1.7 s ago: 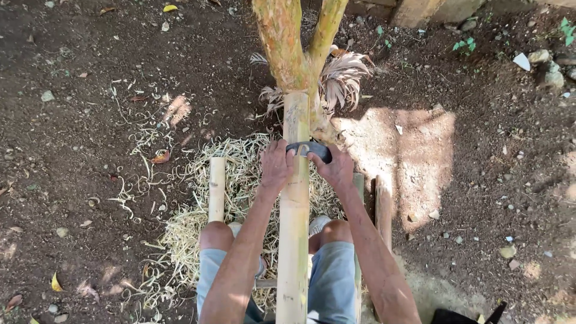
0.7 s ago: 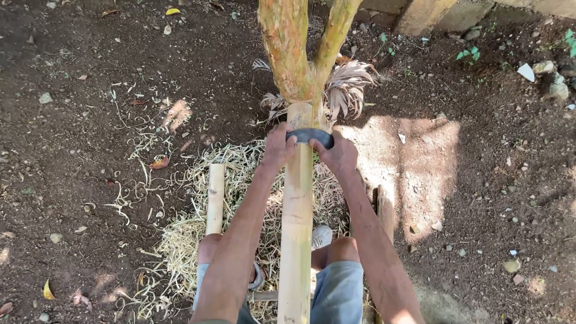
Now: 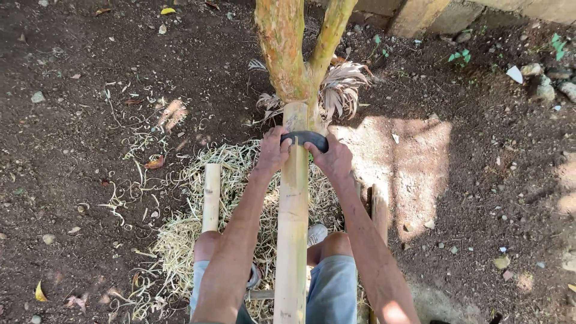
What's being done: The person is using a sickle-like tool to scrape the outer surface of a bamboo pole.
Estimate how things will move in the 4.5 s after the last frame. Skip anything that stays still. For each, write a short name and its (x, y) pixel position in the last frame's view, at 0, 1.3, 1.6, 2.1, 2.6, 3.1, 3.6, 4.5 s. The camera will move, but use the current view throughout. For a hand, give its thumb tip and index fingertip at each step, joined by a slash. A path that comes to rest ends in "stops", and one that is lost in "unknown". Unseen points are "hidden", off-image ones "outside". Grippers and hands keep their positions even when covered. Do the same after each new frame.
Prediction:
curved metal sickle: (305, 138) (310, 142) (306, 126) (306, 149) (305, 208) (303, 174) (299, 126) (300, 187)
left hand: (288, 142)/(285, 135) (290, 147)/(288, 143) (289, 131)/(286, 127) (287, 153)/(285, 147) (281, 213)/(280, 207) (276, 184)/(275, 178) (277, 135)/(273, 128) (276, 191)/(272, 182)
right hand: (305, 145)/(326, 146) (314, 150)/(331, 145) (311, 133)/(328, 130) (311, 157)/(326, 156) (311, 219)/(322, 213) (332, 185)/(335, 184) (324, 138)/(329, 140) (330, 209)/(336, 204)

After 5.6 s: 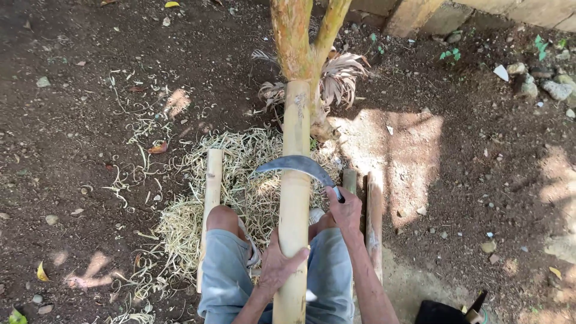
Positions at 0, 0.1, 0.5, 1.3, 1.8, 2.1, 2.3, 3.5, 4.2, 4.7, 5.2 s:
curved metal sickle: (304, 164) (305, 160) (304, 158) (300, 102) (300, 111) (299, 137) (300, 150) (299, 99) (299, 122) (297, 172) (298, 118)
left hand: (307, 251)/(289, 227) (306, 249)/(285, 226) (305, 249)/(277, 221) (279, 109)/(274, 108) (279, 117)/(272, 116) (279, 142)/(274, 139) (279, 157)/(271, 152) (276, 109)/(271, 105) (275, 129)/(271, 126) (268, 181)/(261, 174) (272, 127)/(270, 128)
right hand: (328, 189)/(334, 190) (328, 188)/(334, 189) (326, 179)/(333, 183) (317, 110)/(329, 114) (317, 120)/(328, 120) (318, 148)/(329, 149) (320, 162)/(331, 160) (317, 109)/(328, 111) (318, 131)/(327, 133) (317, 180)/(328, 179) (317, 128)/(323, 133)

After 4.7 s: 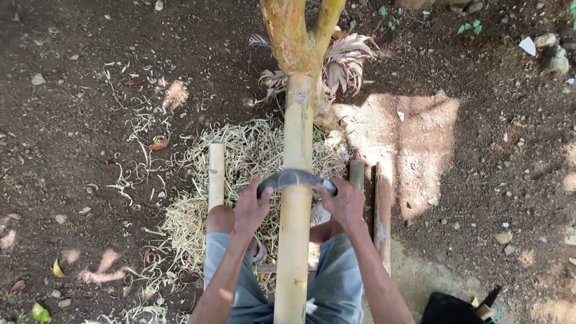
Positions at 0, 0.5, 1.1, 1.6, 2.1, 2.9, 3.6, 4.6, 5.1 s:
curved metal sickle: (297, 177) (298, 118) (296, 102) (295, 123) (294, 177) (300, 95) (296, 120) (304, 125) (303, 95)
left hand: (268, 187)/(260, 180) (271, 129)/(269, 130) (271, 112)/(264, 106) (268, 134)/(262, 127) (266, 191)/(259, 184) (272, 105)/(267, 99) (271, 128)/(265, 122) (279, 132)/(272, 124) (278, 104)/(272, 94)
right hand: (318, 186)/(330, 184) (319, 128)/(326, 133) (317, 112)/(327, 114) (316, 134)/(326, 135) (317, 187)/(327, 182) (319, 106)/(328, 112) (317, 131)/(326, 132) (324, 134)/(331, 142) (323, 107)/(329, 112)

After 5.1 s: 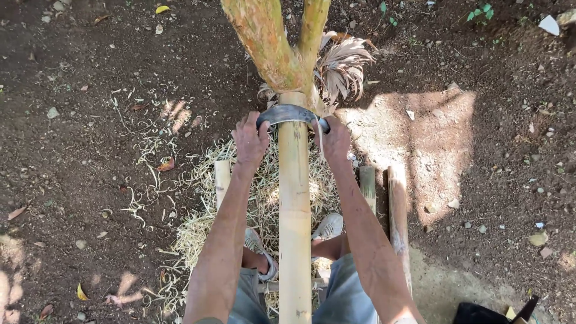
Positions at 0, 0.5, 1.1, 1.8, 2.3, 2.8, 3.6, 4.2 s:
curved metal sickle: (292, 112) (291, 143) (296, 199) (294, 114) (294, 130) (293, 185) (297, 142) (295, 122)
left hand: (266, 125)/(258, 115) (264, 154)/(257, 145) (268, 212)/(259, 203) (268, 125)/(260, 116) (267, 140)/(259, 130) (264, 199)/(256, 189) (270, 148)/(262, 142) (270, 130)/(262, 123)
right hand: (313, 123)/(322, 127) (313, 150)/(321, 154) (319, 207)/(328, 212) (315, 122)/(323, 132) (315, 138)/(322, 143) (315, 193)/(325, 193) (318, 149)/(324, 155) (316, 133)/(320, 139)

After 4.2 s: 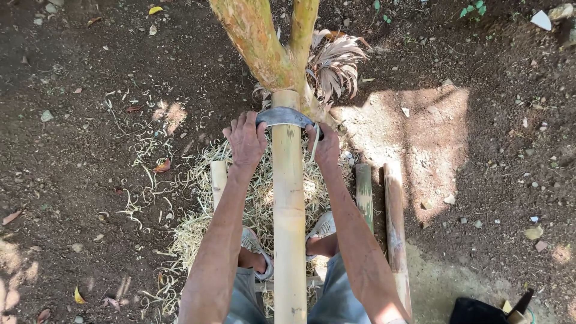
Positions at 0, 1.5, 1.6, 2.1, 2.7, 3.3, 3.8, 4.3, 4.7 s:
curved metal sickle: (288, 115) (380, 201) (382, 208) (406, 244) (375, 222) (355, 224) (310, 232) (353, 226) (276, 182)
long scraped bamboo pole: (289, 213) (292, 220) (292, 222) (291, 219) (294, 225) (294, 226) (299, 224) stops
left hand: (263, 123)/(256, 116) (300, 300)/(270, 262) (302, 306)/(274, 264) (297, 297)/(265, 262) (298, 303)/(279, 276) (297, 303)/(269, 270) (313, 261)/(318, 261) (272, 279)/(275, 268) (250, 176)/(252, 187)
right hand: (309, 126)/(313, 132) (371, 237)/(361, 245) (370, 238)/(368, 246) (394, 248)/(411, 238) (358, 256)/(366, 251) (351, 280)/(342, 274) (335, 294)/(311, 297) (348, 263)/(347, 241) (310, 192)/(308, 178)

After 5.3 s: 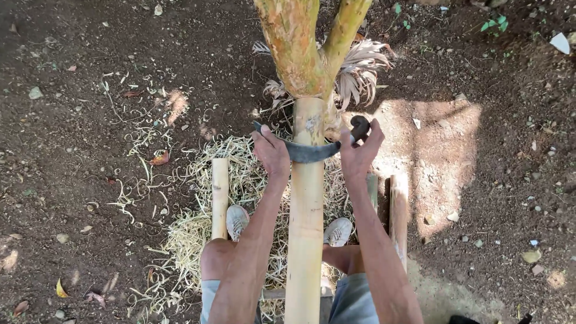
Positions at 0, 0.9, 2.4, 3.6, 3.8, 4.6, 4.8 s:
curved metal sickle: (309, 154) (311, 150) (329, 160) (317, 185) (319, 205) (313, 145) (316, 181)
left hand: (265, 127)/(268, 137) (265, 120)/(275, 131) (291, 151)/(283, 142) (293, 197)/(292, 187) (295, 217)/(293, 208) (292, 153)/(289, 144) (290, 190)/(290, 188)
right hand: (339, 131)/(374, 117) (362, 117)/(359, 121) (341, 170)/(354, 172) (328, 190)/(340, 187) (324, 216)/(338, 208) (320, 152)/(339, 149) (323, 183)/(342, 182)

